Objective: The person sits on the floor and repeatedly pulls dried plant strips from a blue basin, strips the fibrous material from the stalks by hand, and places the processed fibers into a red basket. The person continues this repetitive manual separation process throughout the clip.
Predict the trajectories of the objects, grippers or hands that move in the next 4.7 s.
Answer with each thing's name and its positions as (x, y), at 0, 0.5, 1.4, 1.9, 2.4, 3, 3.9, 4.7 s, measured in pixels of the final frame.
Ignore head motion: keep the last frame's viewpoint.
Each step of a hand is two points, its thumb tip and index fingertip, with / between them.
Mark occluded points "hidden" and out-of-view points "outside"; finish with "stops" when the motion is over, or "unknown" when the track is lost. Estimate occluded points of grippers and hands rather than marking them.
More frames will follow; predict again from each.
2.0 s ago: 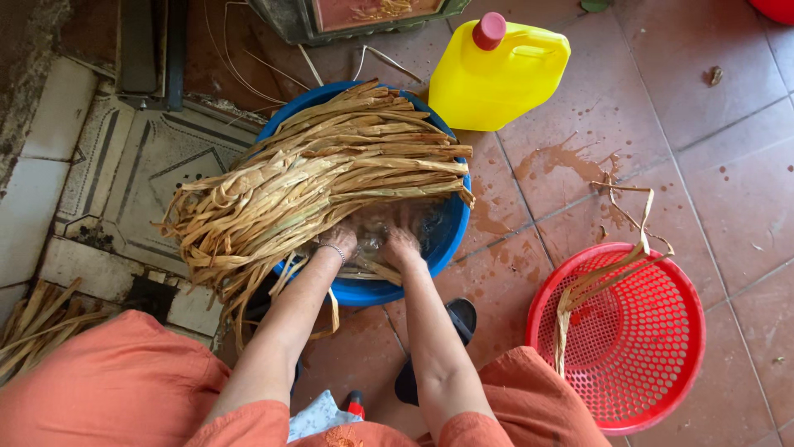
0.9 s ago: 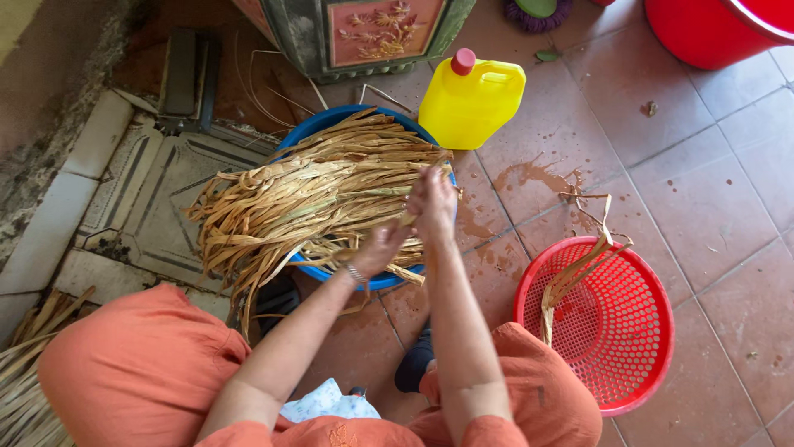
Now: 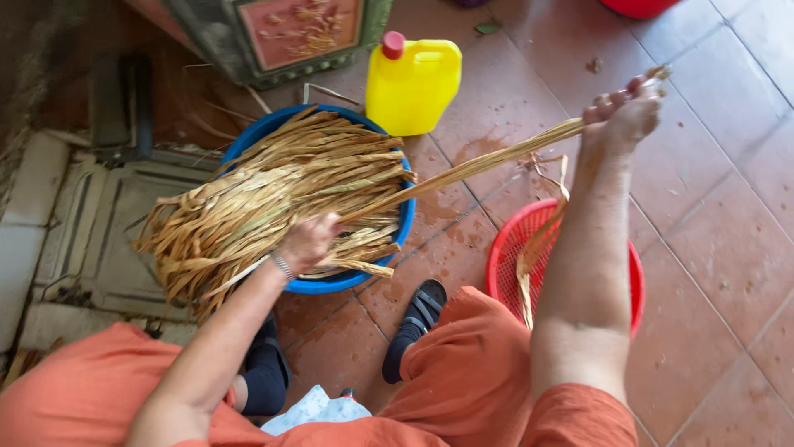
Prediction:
red perforated plastic basket: (527, 263) (527, 263) (527, 263) (562, 278) (553, 254) (538, 240) stops
small bunch of long tan plant strips: (465, 170) (536, 208) (564, 255) (567, 245) stops
bundle of flat tan plant stalks: hidden hidden hidden hidden hidden (336, 260) (380, 195) (488, 175)
left hand: (343, 226)/(338, 226) (363, 185)/(364, 181) (386, 235)/(393, 218) (346, 245)/(351, 235) (345, 250)/(348, 242) (367, 251)/(368, 243) (411, 171)/(420, 168) (481, 188)/(477, 180)
right hand: (651, 74)/(635, 77) (718, 212)/(694, 210) (508, 329)/(524, 322) (576, 342)/(573, 340) (474, 284)/(456, 282) (472, 194)/(466, 196) (417, 166)/(401, 160) (511, 129)/(514, 133)

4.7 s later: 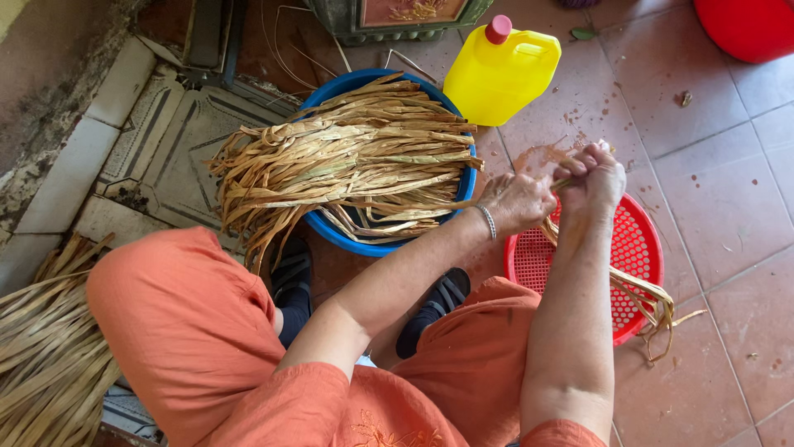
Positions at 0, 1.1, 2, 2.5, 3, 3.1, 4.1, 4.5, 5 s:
bundle of flat tan plant stalks: (558, 183) (551, 235) (523, 231) (528, 189) (496, 200) (497, 196) (494, 193) (479, 198) (517, 160)
left hand: (549, 193)/(545, 185) (468, 249)/(462, 246) (337, 215)/(336, 215) (398, 188)/(396, 183) (460, 176)/(458, 173) (470, 181)/(469, 177) (478, 165)/(478, 166) (485, 149)/(491, 157) (505, 167)/(504, 186)
right hand: (595, 142)/(598, 146) (689, 206)/(686, 207) (729, 232)/(720, 248) (645, 158)/(624, 149) (540, 146)/(534, 142) (529, 144)/(524, 138) (551, 116)/(529, 136) (495, 139)/(477, 139) (554, 127)/(538, 132)

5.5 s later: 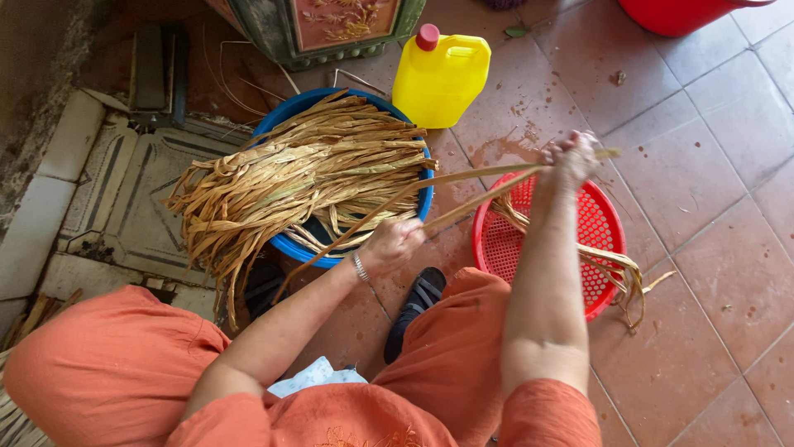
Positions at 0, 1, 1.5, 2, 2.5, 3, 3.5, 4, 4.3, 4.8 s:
bundle of flat tan plant stalks: (478, 189) (471, 185) (454, 193) (446, 187) (438, 180) (470, 146) (486, 184) (509, 202) (510, 213) (535, 234)
left hand: (420, 232)/(415, 242) (361, 175)/(368, 164) (397, 164)/(392, 160) (450, 138)/(450, 143) (457, 134)/(459, 144) (467, 150)/(465, 163) (489, 209)/(483, 207) (460, 251)/(452, 247) (439, 268)/(430, 263) (387, 287)/(379, 284)
right hand: (585, 133)/(575, 132) (526, 122)/(520, 126) (479, 129)/(472, 130) (455, 128)/(445, 127) (470, 118)/(452, 125) (494, 115)/(482, 119) (574, 129)/(564, 132) (614, 159)/(606, 156) (633, 174)/(625, 171) (685, 223)/(676, 214)

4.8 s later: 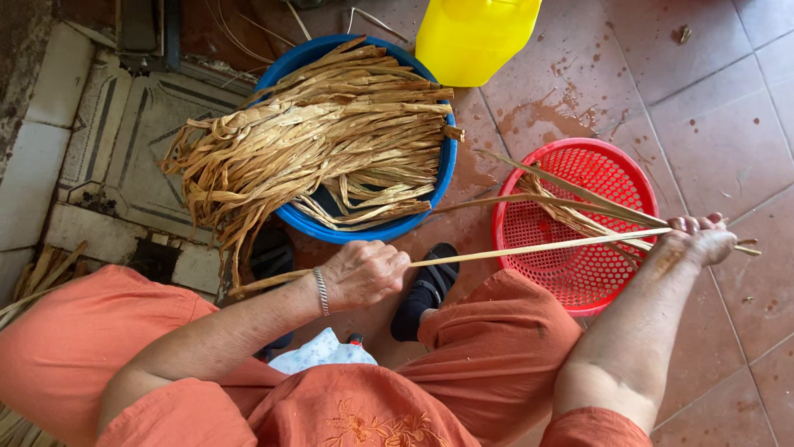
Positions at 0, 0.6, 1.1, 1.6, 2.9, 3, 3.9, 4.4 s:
bundle of flat tan plant stalks: (564, 223) (555, 218) (569, 180) (511, 191) (532, 148) (523, 157) (554, 194) (558, 221)
left hand: (399, 275)/(391, 271) (330, 229)/(331, 223) (399, 190)/(398, 187) (429, 146)/(428, 140) (507, 191)/(492, 185) (501, 189)/(492, 188) (460, 237)/(451, 235) (397, 243)/(390, 239)
right hand: (734, 219)/(725, 208) (773, 239)/(770, 230) (711, 149)/(679, 143) (526, 119)/(526, 112) (616, 89)/(601, 92) (624, 99)/(611, 101) (684, 164)/(670, 158) (718, 212)/(709, 209)

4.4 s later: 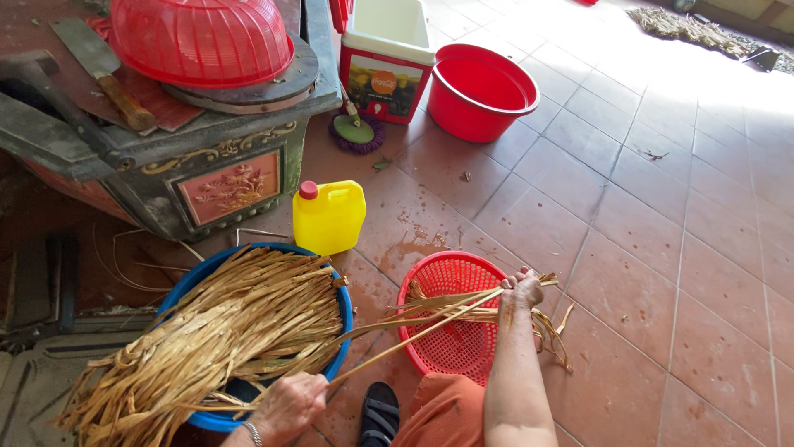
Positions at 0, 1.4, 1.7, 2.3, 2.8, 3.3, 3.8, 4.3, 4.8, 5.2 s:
bundle of flat tan plant stalks: (440, 314) (388, 288) (390, 292) (373, 297) (354, 298) (393, 268) (426, 293) (449, 307) (448, 280) (386, 286)
left hand: (321, 393)/(314, 392) (295, 334)/(298, 326) (294, 331)/(294, 321) (344, 296)/(342, 287) (344, 260)/(350, 273) (382, 284)/(380, 287) (357, 365)/(352, 367) (307, 399)/(300, 403) (264, 384)/(275, 372) (284, 342)/(286, 337)
right hand: (534, 265)/(527, 264) (402, 241)/(397, 239) (385, 250)/(387, 252) (360, 253)/(361, 257) (349, 247)/(338, 253) (422, 223)/(414, 228) (496, 239)/(487, 241) (552, 262)/(541, 262) (515, 233)/(503, 237) (414, 237)/(405, 241)

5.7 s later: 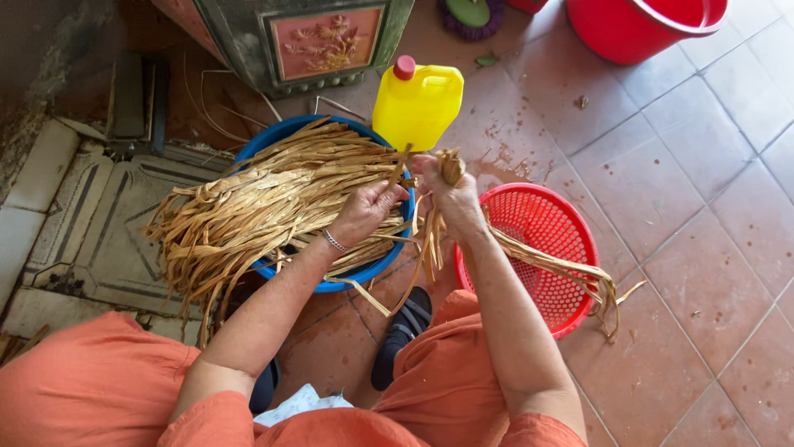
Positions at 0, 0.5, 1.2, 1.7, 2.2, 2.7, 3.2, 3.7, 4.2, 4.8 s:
bundle of flat tan plant stalks: (435, 217) (433, 217) (468, 202) (508, 222) (488, 204) (450, 217) (421, 208) (409, 198) (420, 198) (461, 180)
left hand: (398, 190)/(405, 199) (421, 172)/(427, 184) (417, 244)/(413, 250) (344, 268)/(335, 273) (346, 209)/(348, 208) (362, 196)/(364, 197) (402, 177)/(407, 175) (404, 151)/(407, 155) (424, 155)/(423, 161) (453, 196)/(447, 195)
right hand: (429, 164)/(420, 162) (425, 160)/(419, 163) (537, 151)/(531, 154) (614, 186)/(604, 186) (552, 156)/(538, 156) (456, 155)/(454, 157) (417, 151)/(422, 147) (414, 137)/(401, 135) (435, 132)/(427, 138) (494, 142)/(488, 141)

